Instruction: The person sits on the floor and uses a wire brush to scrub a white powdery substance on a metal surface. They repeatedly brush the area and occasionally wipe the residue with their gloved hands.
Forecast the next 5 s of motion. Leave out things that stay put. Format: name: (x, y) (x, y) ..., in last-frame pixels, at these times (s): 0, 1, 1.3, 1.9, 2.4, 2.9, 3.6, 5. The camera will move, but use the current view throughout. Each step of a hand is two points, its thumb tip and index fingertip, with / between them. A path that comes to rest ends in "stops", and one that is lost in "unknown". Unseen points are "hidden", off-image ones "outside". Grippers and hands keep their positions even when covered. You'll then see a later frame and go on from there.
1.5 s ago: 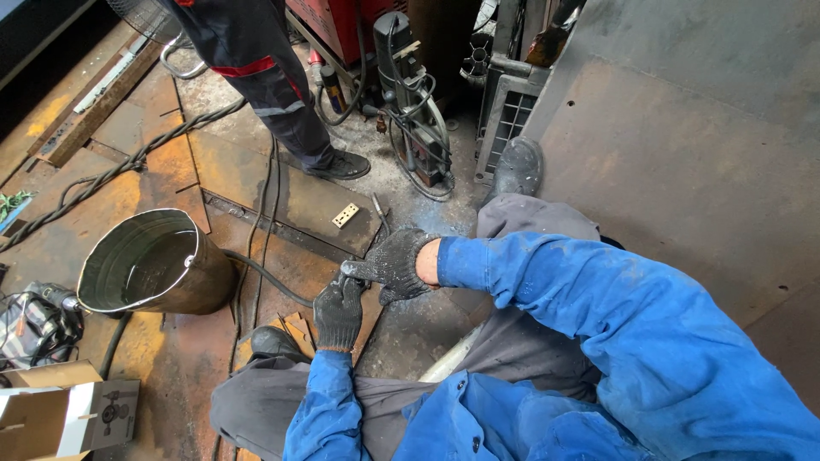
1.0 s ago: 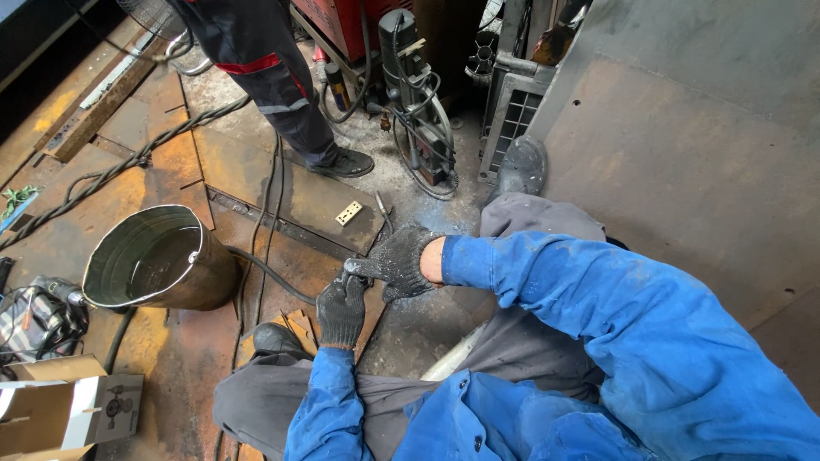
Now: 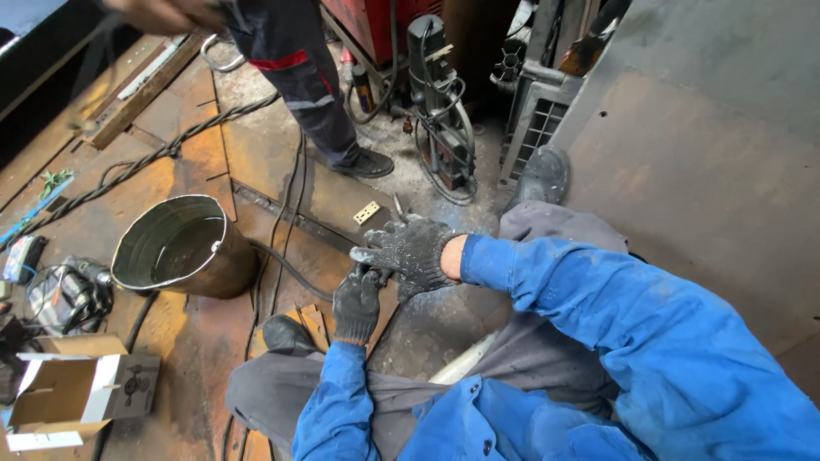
left hand: (370, 274)/(371, 262) (373, 271)/(376, 252) (376, 274)/(381, 268) (376, 270)/(377, 250) (373, 270)/(374, 249) (374, 272)/(382, 264) (383, 264)/(343, 234) (383, 271)/(367, 245)
right hand: (405, 300)/(351, 256) (415, 301)/(378, 265) (417, 298)/(383, 265) (418, 297)/(385, 270) (419, 289)/(386, 267) (418, 293)/(374, 264) (380, 273)/(352, 215) (386, 291)/(353, 237)

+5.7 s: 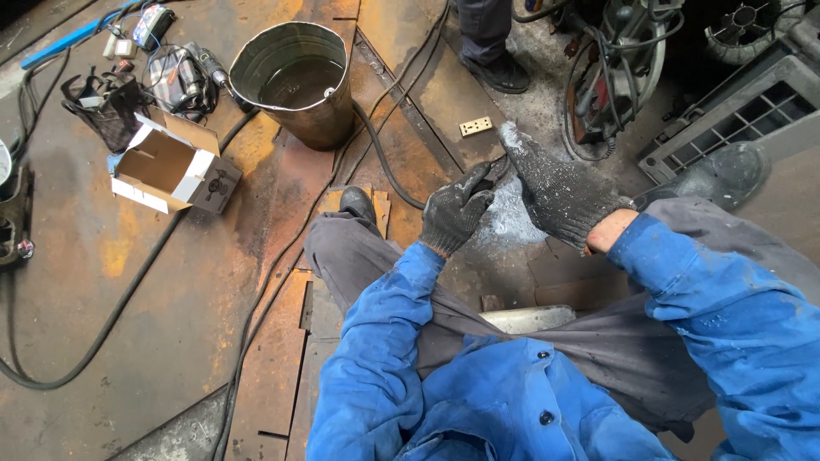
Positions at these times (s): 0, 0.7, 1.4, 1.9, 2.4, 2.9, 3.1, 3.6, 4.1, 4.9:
left hand: (489, 194)/(484, 164) (490, 195)/(488, 166) (485, 190)/(490, 188) (484, 192)/(490, 185) (481, 192)/(487, 183) (481, 191)/(488, 176) (479, 189)/(491, 170) stops
right hand: (529, 183)/(506, 130) (530, 188)/(499, 138) (527, 201)/(493, 161) (523, 211)/(493, 170) (523, 214)/(491, 173) (525, 216)/(491, 176) (525, 217)/(486, 183) (525, 215)/(489, 186) (525, 216)/(488, 187) (516, 228)/(488, 183)

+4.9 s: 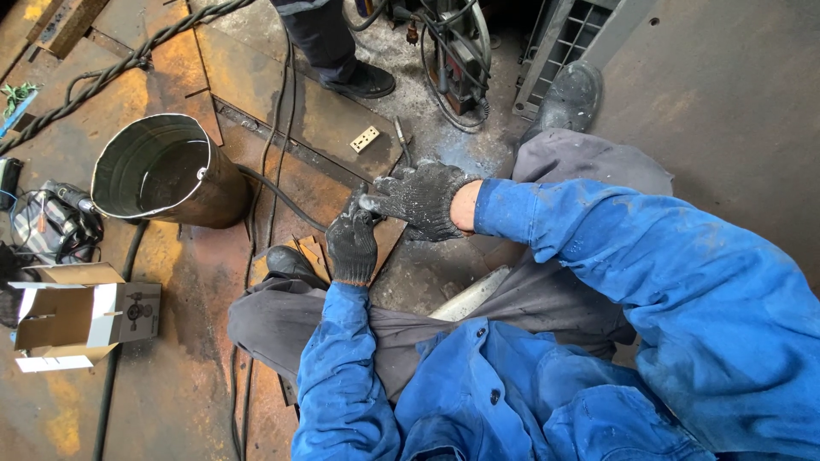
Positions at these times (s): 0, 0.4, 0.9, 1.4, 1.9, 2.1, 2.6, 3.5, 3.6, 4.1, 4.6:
right hand: (411, 230)/(365, 203) (398, 230)/(359, 174) (408, 225)/(358, 184) (407, 227)/(358, 198) (408, 225)/(373, 211) (408, 224)/(372, 213) (414, 228)/(375, 211) (413, 226)/(373, 213) (415, 228)/(375, 212) (413, 219)/(364, 194) (409, 222)/(362, 194)

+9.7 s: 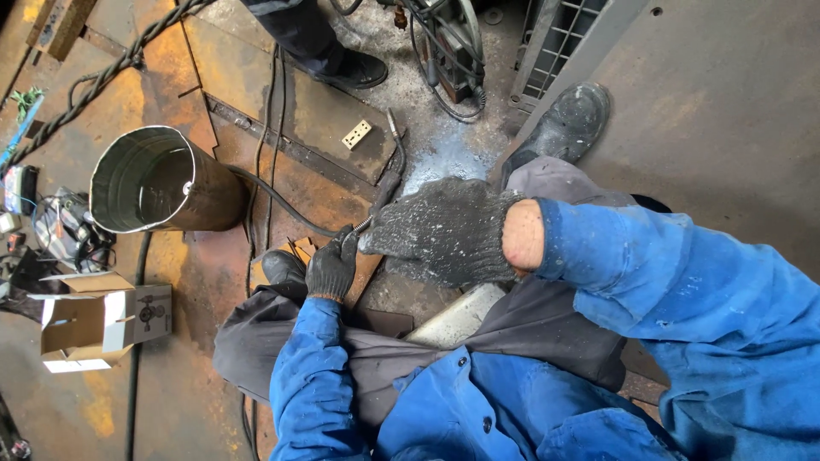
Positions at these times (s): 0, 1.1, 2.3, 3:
left hand: (352, 237)/(349, 228) (348, 236)/(347, 235) (367, 252)/(363, 238) (365, 236)/(348, 212)
right hand: (405, 259)/(365, 246) (396, 225)/(354, 176) (393, 198)/(363, 143) (388, 221)/(344, 145)

